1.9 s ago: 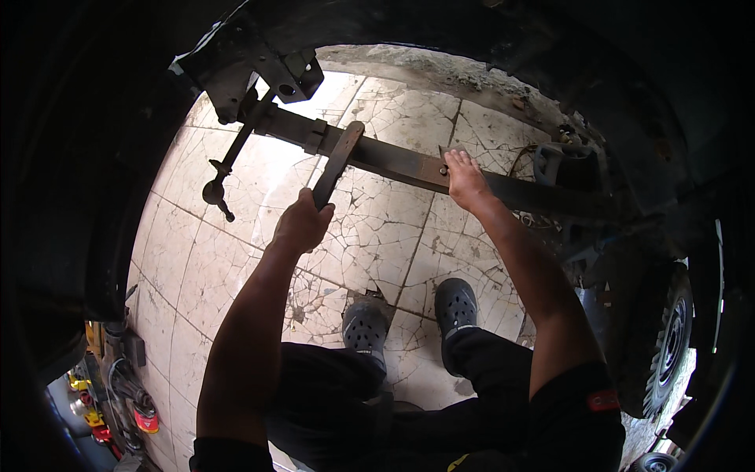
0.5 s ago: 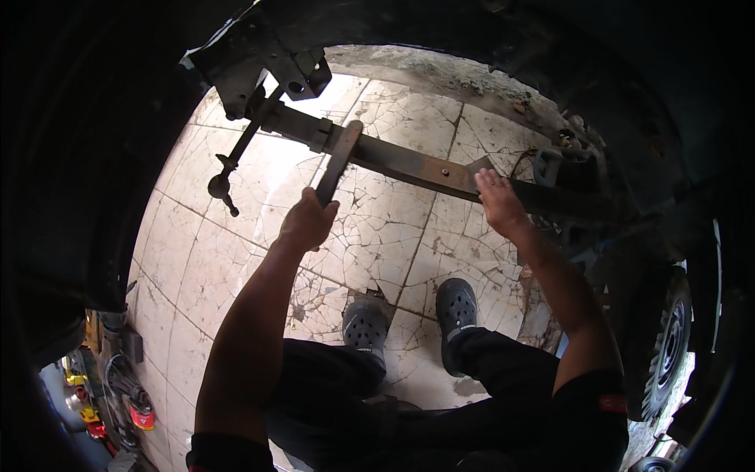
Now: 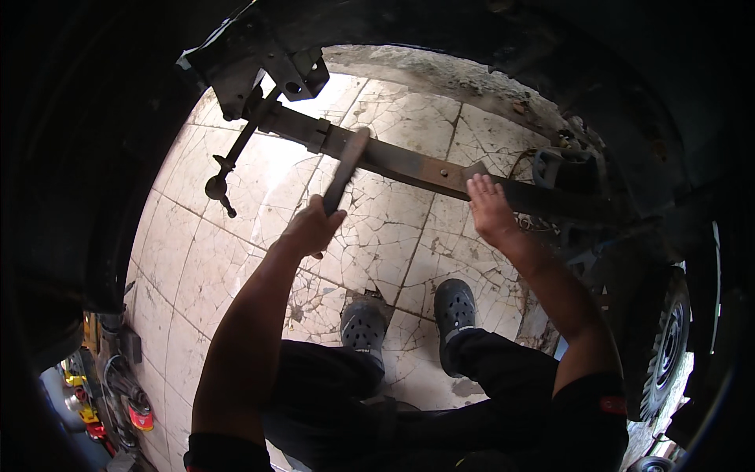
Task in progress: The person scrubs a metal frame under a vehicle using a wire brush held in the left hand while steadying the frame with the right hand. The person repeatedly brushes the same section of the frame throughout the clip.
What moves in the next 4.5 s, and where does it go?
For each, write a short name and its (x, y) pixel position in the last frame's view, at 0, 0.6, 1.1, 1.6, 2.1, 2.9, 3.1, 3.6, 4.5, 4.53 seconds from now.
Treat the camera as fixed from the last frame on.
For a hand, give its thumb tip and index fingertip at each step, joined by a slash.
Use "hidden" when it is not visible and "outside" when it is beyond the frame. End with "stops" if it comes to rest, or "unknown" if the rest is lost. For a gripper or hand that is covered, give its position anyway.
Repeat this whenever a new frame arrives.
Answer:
wooden-handled wire brush: (346, 171) (326, 160) (343, 168) (339, 162) (332, 160) (334, 159) (357, 171) (345, 163) stops
piece of sandpaper: (477, 178) (485, 172) (458, 178) (444, 181) (477, 170) (467, 171) (445, 176) (459, 174) (452, 175) (446, 178)
right hand: (472, 204)/(471, 183) (474, 198)/(474, 176) (456, 203)/(455, 180) (450, 207)/(448, 183) (468, 195)/(469, 173) (462, 198)/(463, 175) (446, 204)/(443, 181) (456, 202)/(454, 179) (453, 201)/(452, 179) (450, 204)/(449, 181)

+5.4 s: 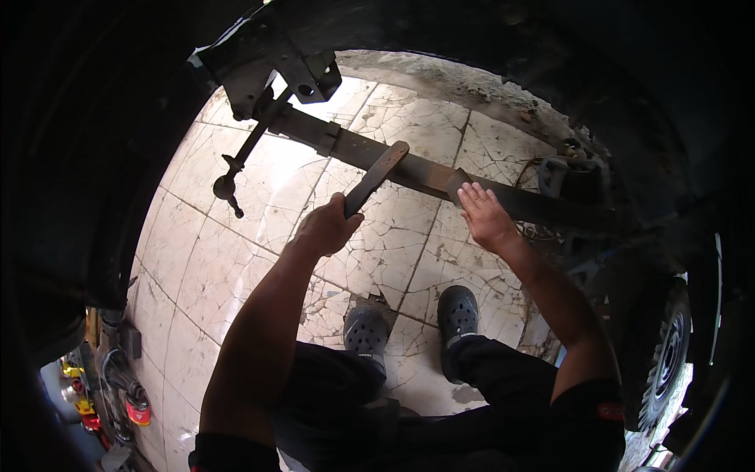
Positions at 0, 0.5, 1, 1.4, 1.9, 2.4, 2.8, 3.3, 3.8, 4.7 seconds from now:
wooden-handled wire brush: (373, 181) (361, 172) (380, 184) (371, 181) (352, 167) (358, 174) (361, 177) (360, 175) (340, 162) (359, 174)
piece of sandpaper: (461, 186) (474, 181) (465, 181) (453, 183) (470, 179) (469, 181) (463, 181) (443, 188) (469, 180) (459, 183)
left hand: (358, 215)/(339, 211) (355, 212)/(334, 207) (359, 219)/(340, 212) (353, 213)/(334, 207) (352, 206)/(332, 206) (352, 209)/(332, 209) (352, 211)/(333, 211) (347, 211)/(327, 209) (343, 203)/(322, 203) (349, 213)/(328, 210)

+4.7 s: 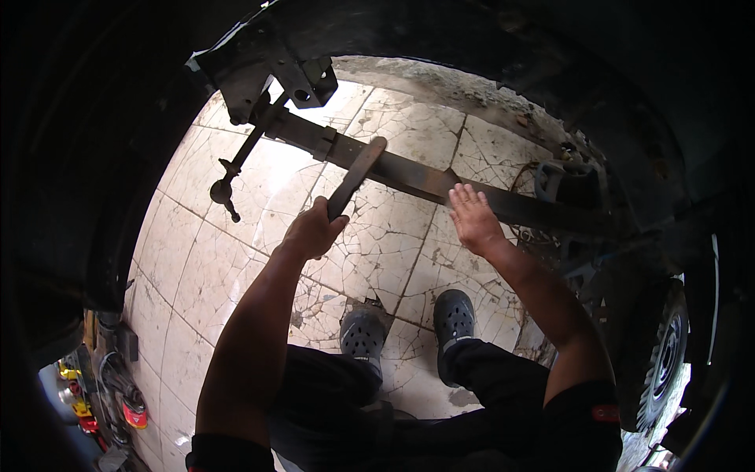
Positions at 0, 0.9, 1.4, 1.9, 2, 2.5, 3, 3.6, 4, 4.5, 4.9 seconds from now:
wooden-handled wire brush: (354, 178) (339, 172) (338, 169) (337, 173) (332, 168) (360, 184) (352, 178) (372, 194) (360, 183) stops
piece of sandpaper: (454, 186) (444, 191) (466, 183) (449, 187) (438, 192) (461, 184) (459, 182) (448, 188) (453, 184) (453, 185) (445, 191)
left hand: (344, 216)/(323, 214) (336, 212)/(315, 210) (336, 213)/(317, 214) (332, 211)/(312, 211) (330, 209)/(309, 210) (344, 221)/(326, 214) (345, 219)/(325, 216) (352, 229)/(333, 222) stops

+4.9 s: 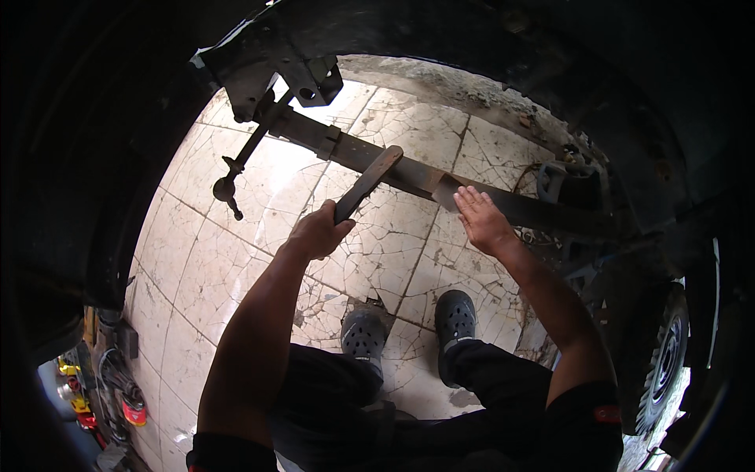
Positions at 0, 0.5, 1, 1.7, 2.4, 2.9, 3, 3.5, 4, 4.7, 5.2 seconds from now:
piece of sandpaper: (448, 192) (462, 189) (459, 189) (472, 191) (514, 203) (501, 202) (499, 195) (491, 188) (483, 182) (480, 182) (477, 182)
right hand: (464, 215)/(462, 192) (465, 216)/(464, 195) (468, 214)/(469, 192) (478, 215)/(479, 195) (513, 220)/(516, 207) (494, 226)/(494, 200) (490, 220)/(491, 191) (477, 213)/(484, 188) (467, 197)/(477, 175) (454, 215)/(467, 189) (454, 205)/(468, 176)

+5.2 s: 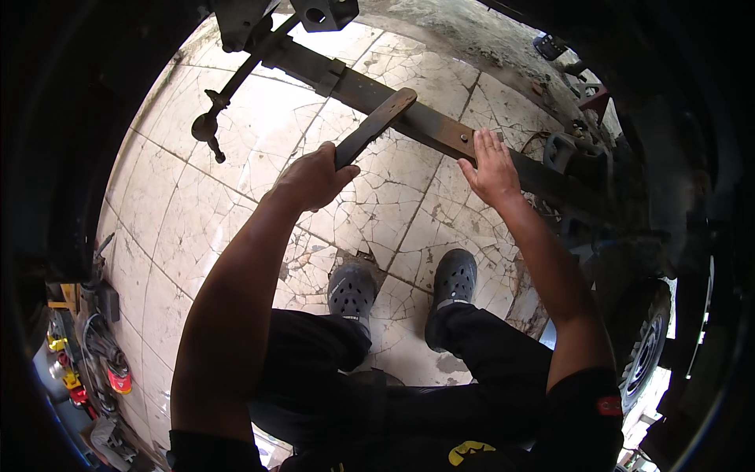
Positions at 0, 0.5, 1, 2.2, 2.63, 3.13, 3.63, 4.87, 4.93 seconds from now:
piece of sandpaper: (490, 140) (490, 138) hidden hidden hidden hidden hidden (507, 154) (505, 153)
right hand: (462, 160)/(480, 132) (459, 163)/(478, 130) (459, 189)/(477, 146) (471, 182)/(472, 143) (475, 175)/(474, 137) (456, 181)/(484, 137) (458, 183)/(485, 136) (484, 169)/(494, 147) (481, 173)/(490, 151)

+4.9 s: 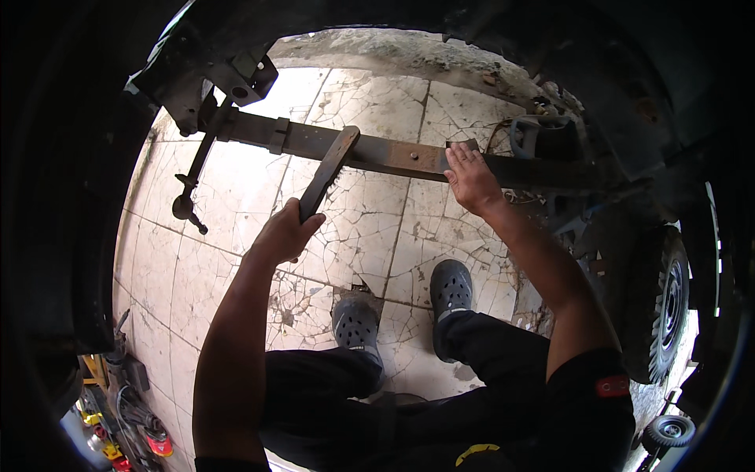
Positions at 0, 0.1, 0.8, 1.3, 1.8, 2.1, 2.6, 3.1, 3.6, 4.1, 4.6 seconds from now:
piece of sandpaper: (462, 152) (460, 152) (470, 152) (450, 168) (502, 153) (477, 162) (499, 171) (486, 156) (478, 154) (437, 169) (492, 145)
left hand: (321, 218)/(301, 221) (321, 218)/(301, 221) (321, 213)/(300, 217) (321, 208)/(300, 213) (326, 202)/(307, 207) (328, 207)/(309, 212) (335, 206)/(316, 211) (327, 217)/(303, 220) (327, 207)/(308, 217) stops
right hand: (444, 174)/(448, 150) (442, 179)/(445, 155) (447, 169)/(452, 148) (450, 186)/(450, 162) (484, 172)/(487, 151) (474, 182)/(474, 160) (481, 186)/(489, 164) (471, 180)/(475, 158) (463, 175)/(470, 154) (443, 187)/(443, 163) (471, 164)/(477, 145)

